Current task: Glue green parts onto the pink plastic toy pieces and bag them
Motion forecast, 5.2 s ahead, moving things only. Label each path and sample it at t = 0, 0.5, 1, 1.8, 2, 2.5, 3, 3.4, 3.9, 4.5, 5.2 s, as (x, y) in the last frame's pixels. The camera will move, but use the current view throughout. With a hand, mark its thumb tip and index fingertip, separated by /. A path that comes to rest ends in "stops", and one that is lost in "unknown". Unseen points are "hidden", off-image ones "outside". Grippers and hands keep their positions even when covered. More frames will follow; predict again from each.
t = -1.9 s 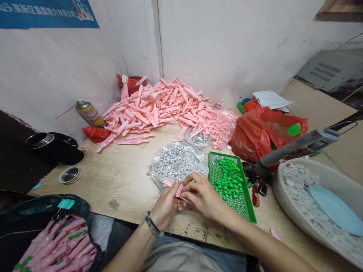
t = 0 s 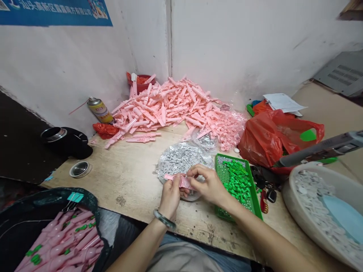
pink plastic toy shell half: (183, 181) (181, 182) (188, 202) (185, 196) (187, 198) (186, 188) (194, 195) (186, 179) (187, 179) (190, 180) (194, 182)
pink plastic toy shell half: hidden hidden hidden hidden hidden hidden (188, 122) (189, 129) (195, 176) (192, 176) (194, 178)
left hand: (182, 172)/(186, 177) (184, 174)/(185, 175) (185, 185)/(184, 180) (186, 182)/(183, 178) (182, 181)/(180, 178) (180, 176)/(179, 175) (186, 180)/(184, 176) (181, 169)/(179, 167) (193, 174)/(191, 171) (194, 174)/(193, 175) (200, 182)/(195, 171)
right hand: (191, 174)/(189, 176) (191, 202)/(182, 189) (201, 163)/(199, 164) (190, 143)/(186, 140) (191, 119)/(190, 116) (176, 127)/(174, 120) (173, 126)/(176, 122) (196, 142)/(191, 130) (201, 182)/(196, 171) (198, 186)/(192, 177) (203, 186)/(195, 174)

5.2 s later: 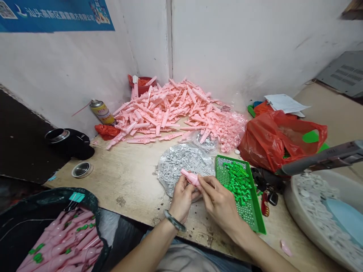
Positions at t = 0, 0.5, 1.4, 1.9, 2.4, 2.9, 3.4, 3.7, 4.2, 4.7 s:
pink plastic toy shell half: (193, 184) (192, 182) (204, 193) (206, 201) (206, 196) (199, 189) (197, 188) (197, 187) (191, 181) (184, 177)
pink plastic toy shell half: (193, 179) (191, 179) (235, 178) (220, 180) (209, 182) (200, 184) (198, 185) (197, 184) (192, 179) (185, 174)
left hand: (199, 183)/(195, 172) (198, 177)/(195, 175) (195, 177)/(196, 175) (201, 184)/(200, 182) (200, 182)/(198, 181) (200, 181)/(199, 178) (195, 184)/(198, 179) (201, 179)/(199, 177) (188, 170)/(185, 167) (183, 169)/(176, 168)
right hand: (202, 187)/(194, 176) (199, 190)/(191, 180) (244, 172)/(219, 167) unknown

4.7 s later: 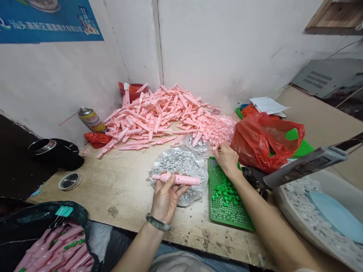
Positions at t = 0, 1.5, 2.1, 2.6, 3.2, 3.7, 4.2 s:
pink plastic toy shell half: (176, 181) (185, 190) (184, 196) (183, 201) (192, 192) (200, 209) (203, 209)
pink plastic toy shell half: (177, 178) (186, 188) (185, 194) (184, 199) (194, 190) (202, 209) (205, 209)
small green plastic part: hidden hidden hidden (192, 196) (202, 210) (210, 209) hidden
gray electric screwdriver: (305, 166) (305, 166) (305, 166) (305, 166) (305, 166) (307, 163) (261, 183)
left hand: (175, 173)/(169, 173) (183, 180)/(178, 173) unknown
right hand: (218, 149)/(218, 149) (218, 183)/(212, 179) unknown

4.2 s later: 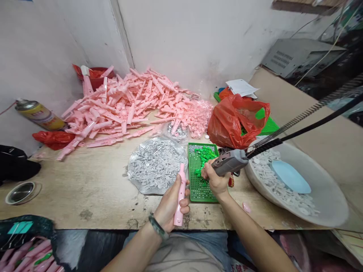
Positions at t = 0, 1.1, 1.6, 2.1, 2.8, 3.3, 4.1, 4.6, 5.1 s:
gray electric screwdriver: (227, 163) (274, 213) (254, 216) (260, 128) stops
pink plastic toy shell half: hidden hidden hidden hidden hidden (163, 188) (159, 182) (156, 185) (153, 200)
left hand: (180, 175)/(189, 182) (181, 176)/(191, 188) (183, 178)/(188, 193) unknown
right hand: (204, 163)/(209, 167) (205, 204)/(211, 203) (193, 207)/(199, 205) (232, 168)/(230, 153) (177, 134)/(180, 132) (178, 131)/(177, 130) (172, 181)/(167, 181) (163, 189)/(161, 191) (139, 161)/(137, 161)

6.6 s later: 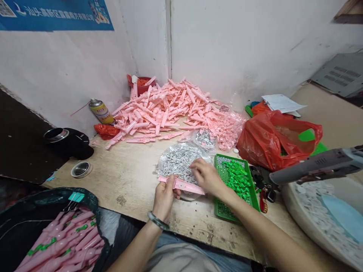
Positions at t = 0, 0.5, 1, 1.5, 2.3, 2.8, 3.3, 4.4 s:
pink plastic toy shell half: (182, 184) (185, 184) (191, 196) (190, 200) (179, 201) (171, 190) (183, 182) (185, 188)
pink plastic toy shell half: hidden hidden hidden hidden hidden (164, 141) (187, 177) (186, 185)
left hand: (177, 176)/(180, 179) (179, 174)/(181, 176) (186, 177)/(188, 182) (191, 192)/(188, 178) (180, 181)/(179, 177) (166, 180)/(162, 177) (185, 175)/(185, 173) (184, 174)/(184, 176)
right hand: (193, 179)/(185, 177) (191, 167)/(190, 169) (188, 181)/(188, 171) (202, 165)/(200, 165) (175, 174)/(169, 170) (168, 145)/(164, 137) (194, 182)/(189, 173) (189, 193)/(186, 180)

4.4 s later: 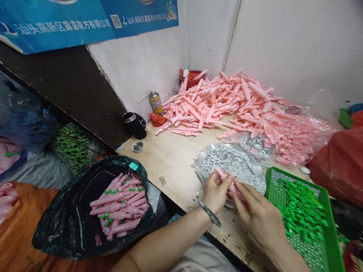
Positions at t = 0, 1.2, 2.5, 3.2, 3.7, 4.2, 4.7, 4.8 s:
pink plastic toy shell half: (231, 188) (233, 184) (243, 190) (241, 184) (227, 174) (232, 169) (239, 176) (239, 178)
pink plastic toy shell half: (232, 185) (234, 181) (245, 187) (242, 182) (228, 172) (233, 167) (240, 174) (240, 176)
small pink end cap: hidden hidden hidden hidden (282, 154) (265, 176) (273, 192) (270, 197)
left hand: (234, 174)/(229, 175) (234, 175)/(235, 176) (240, 178)/(240, 175) (237, 172)/(232, 167) (219, 163)/(221, 164) (234, 164)/(221, 160) (244, 171)/(228, 161) (243, 172)/(230, 162)
right hand: (235, 194)/(233, 180) (241, 193)/(234, 179) (248, 194)/(244, 182) (259, 199)/(252, 195) (284, 153)/(279, 154) (273, 177)/(265, 169) (272, 196)/(267, 187) (273, 195)/(266, 185)

